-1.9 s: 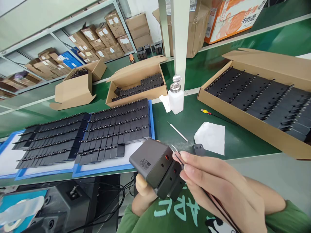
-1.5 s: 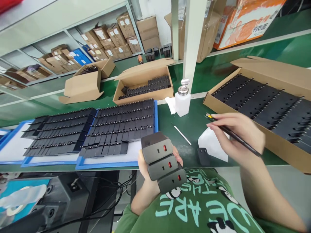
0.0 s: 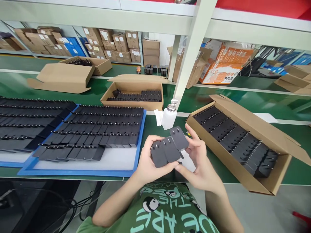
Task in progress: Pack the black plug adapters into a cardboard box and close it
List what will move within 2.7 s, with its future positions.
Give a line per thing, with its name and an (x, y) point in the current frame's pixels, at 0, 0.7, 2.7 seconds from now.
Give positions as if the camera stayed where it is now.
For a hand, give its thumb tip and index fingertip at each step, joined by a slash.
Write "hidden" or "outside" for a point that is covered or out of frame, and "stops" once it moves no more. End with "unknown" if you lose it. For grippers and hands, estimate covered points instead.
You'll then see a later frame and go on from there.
pair of black plug adapters: (165, 151) (168, 156) (249, 158)
black plug adapter: (179, 138) (190, 153) (277, 177)
left hand: (176, 162)/(164, 142) (175, 174)/(168, 140) (192, 155)/(181, 140)
right hand: (178, 164)/(184, 140) (184, 163)/(186, 138) (274, 181)/(277, 171)

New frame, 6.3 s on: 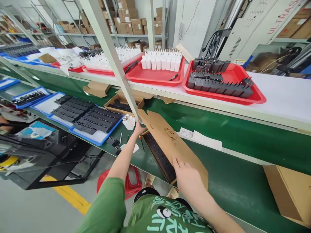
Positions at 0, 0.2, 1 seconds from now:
right hand: (179, 175)/(172, 158) (207, 189)/(204, 168) (190, 169)/(193, 172)

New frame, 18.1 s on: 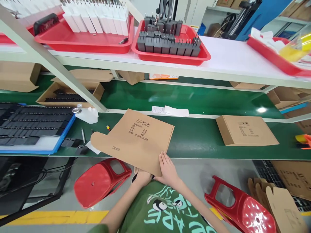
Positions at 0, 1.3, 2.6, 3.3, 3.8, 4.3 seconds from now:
cardboard box with hinged lid: (138, 141) (144, 140) (140, 134) (143, 136) (149, 133) (150, 120)
left hand: (156, 171)/(156, 166) (113, 142)/(113, 141) (119, 146)/(120, 144) unknown
right hand: (154, 178)/(159, 156) (160, 165)/(161, 166) (158, 163)/(161, 162) (165, 156)/(170, 152) (183, 141)/(184, 143) (182, 121)/(186, 121)

